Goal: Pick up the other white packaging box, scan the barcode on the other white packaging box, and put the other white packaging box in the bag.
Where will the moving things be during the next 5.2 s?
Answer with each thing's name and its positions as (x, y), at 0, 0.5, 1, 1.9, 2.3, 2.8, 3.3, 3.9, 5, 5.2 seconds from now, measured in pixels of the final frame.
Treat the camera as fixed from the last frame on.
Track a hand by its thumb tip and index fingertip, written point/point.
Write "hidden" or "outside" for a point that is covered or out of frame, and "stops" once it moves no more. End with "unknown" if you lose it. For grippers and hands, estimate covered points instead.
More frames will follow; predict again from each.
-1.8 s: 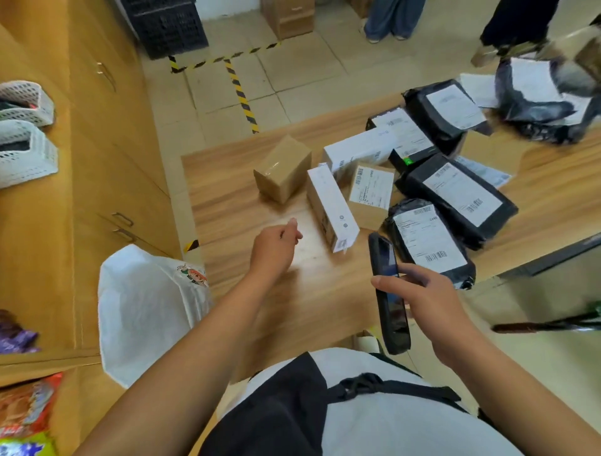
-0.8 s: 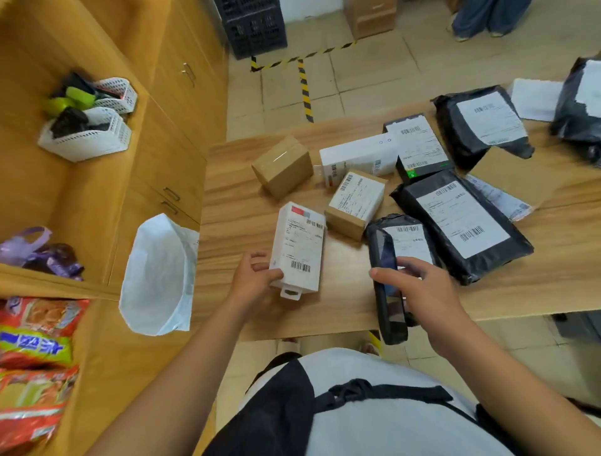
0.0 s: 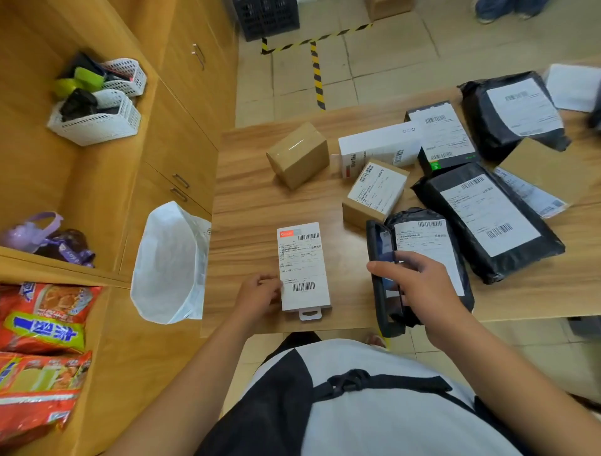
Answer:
black handheld barcode scanner: (385, 278) (364, 284) (327, 320) (318, 350) (318, 356) (280, 315) (244, 279) (194, 261) (339, 292) (385, 297)
white packaging box with hang tab: (302, 268) (301, 268) (297, 265) (297, 264) (284, 269) (270, 262) (210, 247) (119, 251) hidden hidden
left hand: (281, 283)/(279, 277) (283, 253)/(281, 228) (287, 251)/(285, 226) (287, 246)/(290, 221) (280, 248)/(297, 221) (263, 303)/(262, 250) (214, 281)/(199, 239) (143, 266)/(117, 253) (282, 221)/(286, 214) (345, 216)/(337, 196)
right hand: (368, 263)/(384, 250) (343, 265)/(374, 253) (290, 311)/(335, 309) (286, 336)/(329, 339) (281, 339)/(331, 342) (271, 301)/(278, 300) (221, 262)/(258, 248) (179, 254)/(194, 239) (323, 272)/(354, 259) (371, 279)/(388, 274)

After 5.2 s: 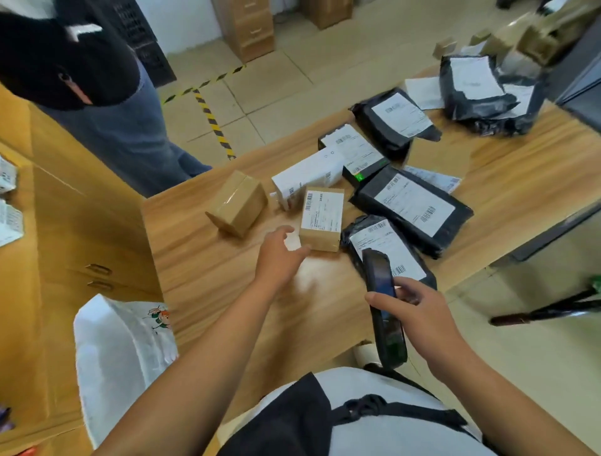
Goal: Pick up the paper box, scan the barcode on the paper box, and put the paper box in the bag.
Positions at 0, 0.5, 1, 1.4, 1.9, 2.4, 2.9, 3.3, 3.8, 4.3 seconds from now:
black handheld barcode scanner: (384, 307) (437, 282) (413, 273) (381, 283) (368, 279) (381, 281) (360, 317) (359, 325) (374, 322) (315, 301)
small brown cardboard box: (321, 218) (323, 217) (313, 277) (306, 298) (304, 291) (308, 287) (307, 288) (307, 287) (305, 287) (274, 289)
left hand: (309, 246)/(293, 230) (341, 242)/(304, 206) (298, 297)/(291, 278) (278, 310)/(270, 299) (288, 296)/(276, 290) (287, 287)/(280, 274) (285, 287)/(278, 275) (285, 287)/(278, 274) (296, 303)/(279, 269) (269, 322)/(246, 280)
right hand: (366, 297)/(377, 286) (420, 267)/(424, 256) (394, 267)/(397, 252) (365, 275)/(362, 252) (349, 271)/(356, 255) (349, 289)/(365, 260) (329, 327)/(366, 309) (322, 333)/(366, 317) (337, 331)/(377, 312) (287, 307)/(308, 290)

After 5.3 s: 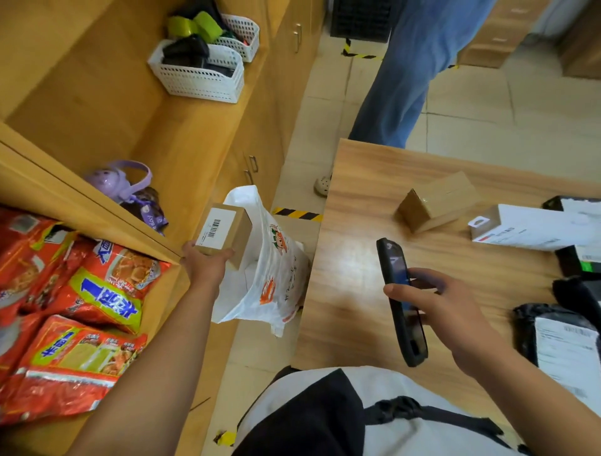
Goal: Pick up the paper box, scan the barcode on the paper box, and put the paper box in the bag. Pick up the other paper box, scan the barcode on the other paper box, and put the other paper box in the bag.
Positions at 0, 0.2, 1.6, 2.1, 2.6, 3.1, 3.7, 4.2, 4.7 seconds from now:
black handheld barcode scanner: (402, 302) (396, 299) (580, 398) (562, 374) (595, 392) outside outside outside outside
small brown cardboard box: (224, 235) (235, 250) hidden hidden hidden hidden hidden hidden hidden
small brown cardboard box: (438, 202) (438, 202) (431, 262) (442, 328) (455, 356) (456, 348) (476, 343) (474, 339) (471, 338)
left hand: (235, 249)/(197, 240) (248, 245)/(200, 235) (418, 297)/(429, 254) (433, 374)/(441, 333) (446, 356)/(452, 300) (434, 366)/(458, 317) (466, 351)/(467, 325) (462, 343)/(456, 317) (461, 341)/(453, 314)
right hand: (384, 287)/(399, 272) (377, 284)/(392, 267) (578, 375)/(582, 362) (567, 358)/(555, 339) outside/(581, 353) outside outside outside outside

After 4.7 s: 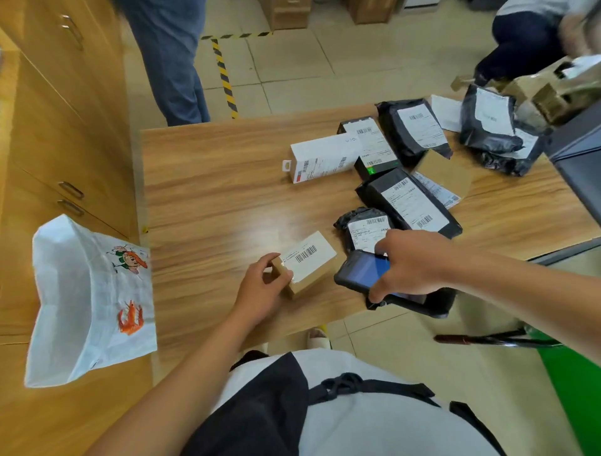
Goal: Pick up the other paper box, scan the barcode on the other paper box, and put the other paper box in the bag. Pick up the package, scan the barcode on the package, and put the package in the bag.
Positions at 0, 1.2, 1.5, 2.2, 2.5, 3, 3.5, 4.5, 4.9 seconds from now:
black handheld barcode scanner: (394, 283) (272, 267) (204, 270) (213, 272) (279, 268) (387, 316) (450, 309) (409, 267) (376, 260)
small brown cardboard box: (305, 263) (175, 241) (37, 277) hidden hidden hidden hidden hidden hidden
black plastic package with label: (369, 240) (369, 240) (369, 240) (369, 240) (369, 240) (369, 240) (376, 255) (290, 251) (278, 250)
left hand: (290, 270)/(280, 251) (183, 265)/(144, 244) (59, 292)/(7, 295) (68, 292)/(32, 289) (185, 243)/(189, 230) (333, 267)/(340, 262) (360, 255)/(354, 258) (270, 253)/(267, 253) (254, 258)/(252, 254)
right hand: (364, 298)/(388, 272) (244, 270)/(263, 252) (181, 267)/(193, 246) (190, 262)/(210, 240) (264, 250)/(289, 234) (379, 297)/(393, 295) (444, 287)/(451, 284) (400, 253)/(403, 241) (364, 248)/(369, 232)

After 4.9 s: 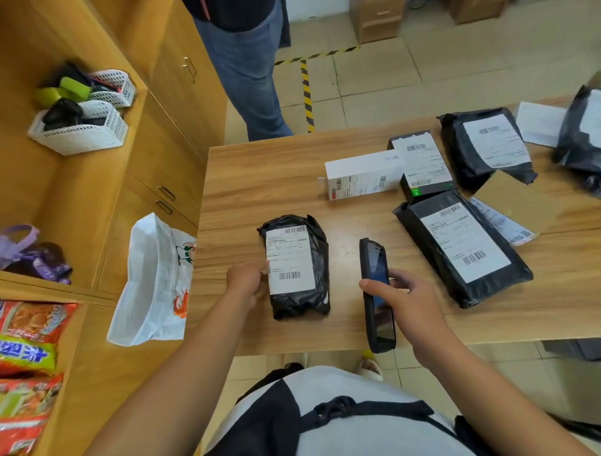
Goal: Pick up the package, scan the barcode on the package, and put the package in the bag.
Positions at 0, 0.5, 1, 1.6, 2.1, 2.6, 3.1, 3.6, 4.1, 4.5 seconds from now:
black handheld barcode scanner: (377, 295) (362, 288) (337, 298) (319, 310) (322, 312) (340, 319) (363, 307) (380, 301) (363, 294) (291, 286)
black plastic package with label: (295, 266) (292, 264) (294, 264) (290, 261) (292, 261) (294, 264) (296, 271) (300, 272) (279, 274) (173, 268)
left hand: (270, 270)/(271, 266) (281, 282)/(273, 237) (299, 288)/(293, 240) (296, 287)/(293, 240) (297, 288)/(293, 240) (295, 292)/(296, 240) (303, 287)/(289, 250) (309, 296)/(288, 258) (289, 297)/(259, 260) (193, 287)/(157, 264)
right hand: (360, 279)/(379, 262) (341, 273)/(362, 260) (309, 291)/(337, 282) (288, 310)/(320, 297) (289, 309)/(324, 307) (305, 318)/(342, 313) (348, 293)/(362, 287) (365, 282)/(379, 270) (345, 277)/(358, 260) (268, 277)/(287, 259)

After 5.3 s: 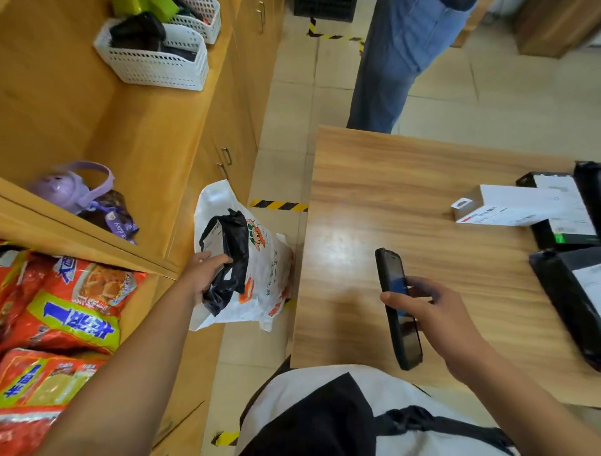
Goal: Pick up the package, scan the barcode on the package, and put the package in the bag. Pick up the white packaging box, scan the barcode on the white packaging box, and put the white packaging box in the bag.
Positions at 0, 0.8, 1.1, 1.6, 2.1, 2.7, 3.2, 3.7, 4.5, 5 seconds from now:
black handheld barcode scanner: (398, 308) (417, 310) (498, 318) outside outside outside outside outside (573, 366) (581, 406)
white packaging box with hang tab: (512, 205) (512, 205) (512, 205) (509, 206) (504, 224) (443, 305) (441, 300) (436, 302) (440, 293) (442, 288)
left hand: (233, 259)/(220, 259) (275, 250)/(278, 244) (365, 242)/(371, 235) (492, 222)/(489, 182) (497, 232)/(487, 219) (423, 308)/(417, 304) (459, 328)/(428, 274) (432, 306)/(462, 278) (429, 297)/(438, 267) (426, 283)/(436, 267)
right hand: (383, 295)/(395, 275) (403, 294)/(418, 277) (488, 300)/(501, 287) outside outside outside outside outside/(586, 324) (555, 345)/(558, 333) (543, 387)/(553, 394)

